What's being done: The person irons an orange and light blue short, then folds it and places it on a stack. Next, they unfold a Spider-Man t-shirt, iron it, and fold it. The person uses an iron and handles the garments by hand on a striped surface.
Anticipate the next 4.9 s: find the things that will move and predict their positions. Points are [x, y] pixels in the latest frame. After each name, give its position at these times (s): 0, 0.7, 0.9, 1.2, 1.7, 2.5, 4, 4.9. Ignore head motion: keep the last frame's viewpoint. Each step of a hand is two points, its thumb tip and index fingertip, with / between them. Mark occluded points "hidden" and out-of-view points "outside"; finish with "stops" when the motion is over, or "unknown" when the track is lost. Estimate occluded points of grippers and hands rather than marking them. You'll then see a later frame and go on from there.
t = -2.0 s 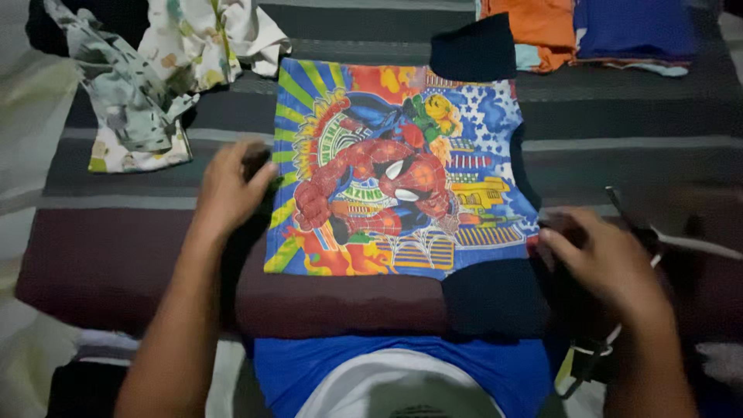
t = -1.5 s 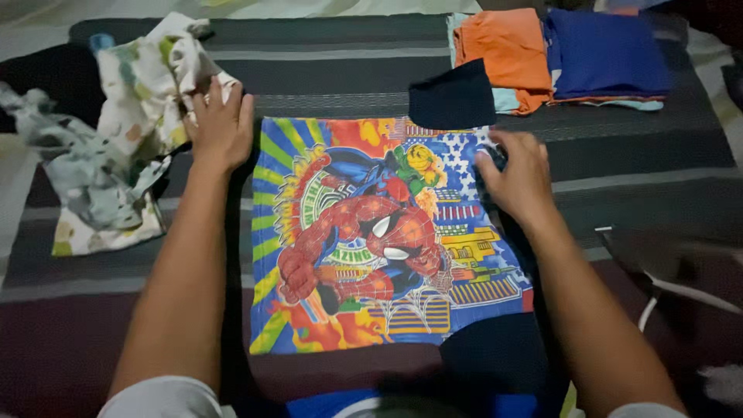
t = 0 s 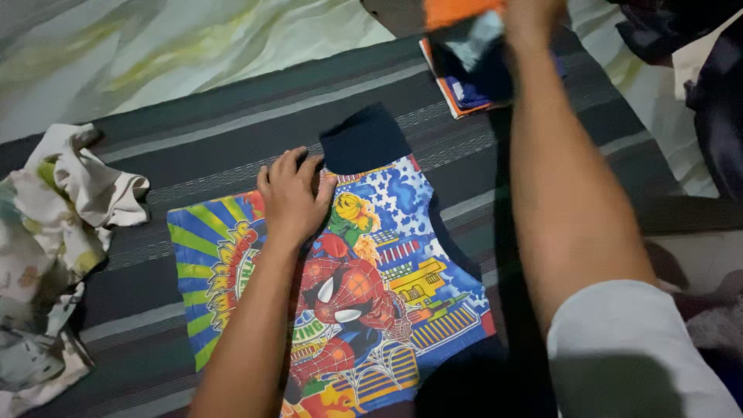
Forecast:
Spider-Man t-shirt: [337, 290] [337, 290] [337, 290] [310, 319] [315, 313] [329, 318] [310, 285] [310, 285]
orange and light blue shorts: [467, 21] [512, 76] [517, 111] stops
left hand: [333, 180]/[319, 158] [318, 177]/[309, 159] [287, 190]/[276, 179] [225, 208]/[213, 204] [333, 145]/[319, 130] [219, 215]/[202, 208] [314, 299]/[308, 271] [303, 216]/[282, 189]
right hand: outside [496, 69]/[502, 61] [394, 114]/[411, 111] [397, 108]/[405, 106] [397, 111]/[405, 99] [415, 137]/[421, 120] [375, 302]/[385, 256] [342, 217]/[359, 174]

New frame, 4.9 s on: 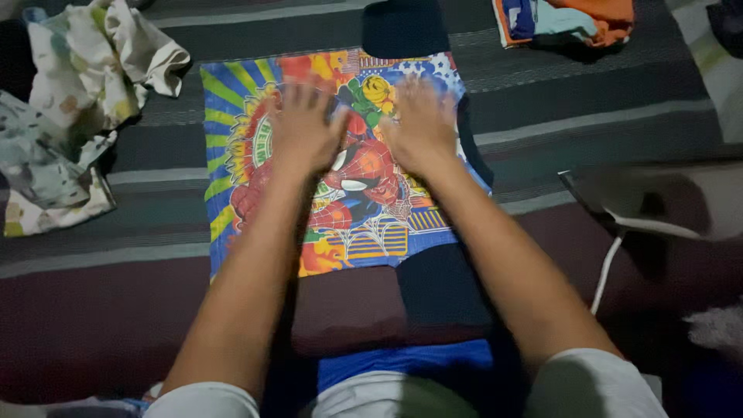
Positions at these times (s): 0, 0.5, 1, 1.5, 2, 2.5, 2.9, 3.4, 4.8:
white clothes iron: [650, 203] [650, 203] [650, 203] [650, 203] [650, 203] [667, 172] [485, 269] [489, 264] [501, 241]
left hand: [346, 111]/[327, 82] [300, 96]/[265, 66] [380, 179]/[372, 156] [413, 229]/[400, 180] [424, 249]/[403, 183] [392, 228]/[383, 187] [387, 220]/[374, 180] [385, 220]/[370, 179] [378, 216]/[370, 180]
right hand: [383, 121]/[406, 79] [416, 120]/[447, 83] [420, 113]/[432, 90] [434, 269]/[457, 210] [563, 257]/[589, 233] [706, 174]/[708, 162] [472, 279]/[507, 267] [482, 288]/[527, 278] [482, 256]/[520, 250]

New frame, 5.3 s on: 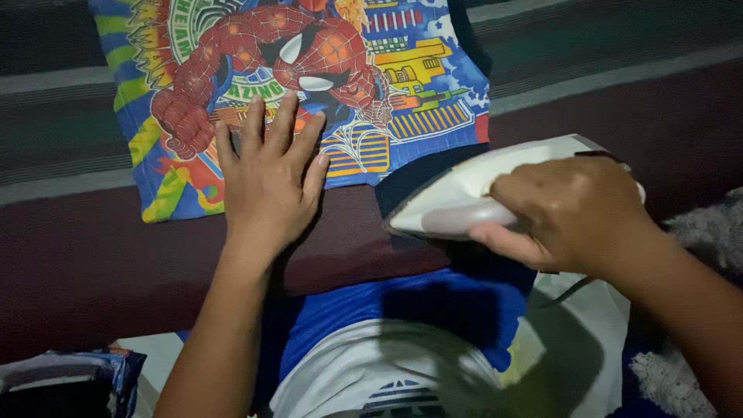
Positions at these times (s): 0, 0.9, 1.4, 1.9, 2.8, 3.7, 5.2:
white clothes iron: [511, 195] [483, 189] [468, 130] [399, 147] [250, 180] [257, 84] [464, 85]
left hand: [326, 156]/[317, 115] [319, 159]/[317, 118] [309, 157]/[294, 118] [216, 170]/[199, 131] [124, 183]/[94, 139] [206, 204]/[140, 148] [309, 140]/[277, 86]
right hand: [468, 235]/[510, 210] [451, 238]/[473, 206] [444, 110]/[476, 106] [370, 145]/[402, 124] [225, 180]/[230, 148] [200, 41]/[224, 19] [450, 35]/[470, 23]

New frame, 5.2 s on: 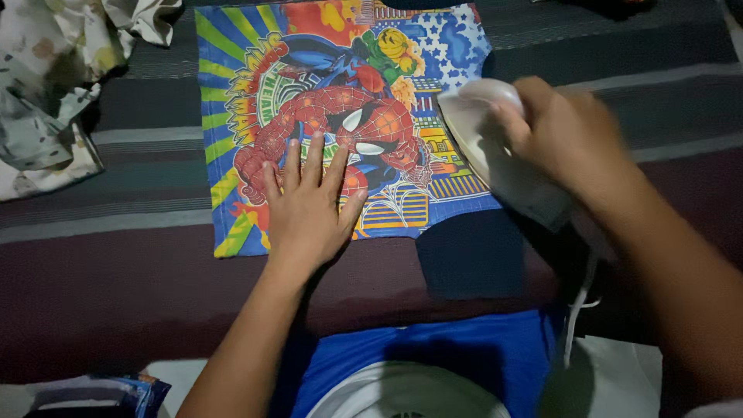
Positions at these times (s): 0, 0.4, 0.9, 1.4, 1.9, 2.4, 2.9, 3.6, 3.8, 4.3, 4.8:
white clothes iron: [511, 151] [501, 127] [440, 205] [408, 191] [372, 185] [319, 226] [335, 191] [392, 107] [343, 110] [310, 66] [306, 39]
left hand: [365, 193]/[341, 145] [358, 192]/[340, 144] [291, 217]/[286, 195] [249, 327]/[249, 300] [226, 357]/[212, 318] [175, 207]/[162, 168] [267, 239]/[185, 181] [285, 201]/[260, 185] [333, 196]/[312, 189] [342, 194]/[313, 134] [305, 162]/[288, 133]
right hand: [500, 109]/[518, 98] [492, 83]/[510, 71] [424, 204]/[444, 182] [382, 187]/[394, 163] [346, 178]/[361, 145] [300, 239]/[316, 206] [318, 180]/[328, 159] [378, 79]/[382, 62] [321, 92]/[328, 71] [277, 30]/[293, 15] outside

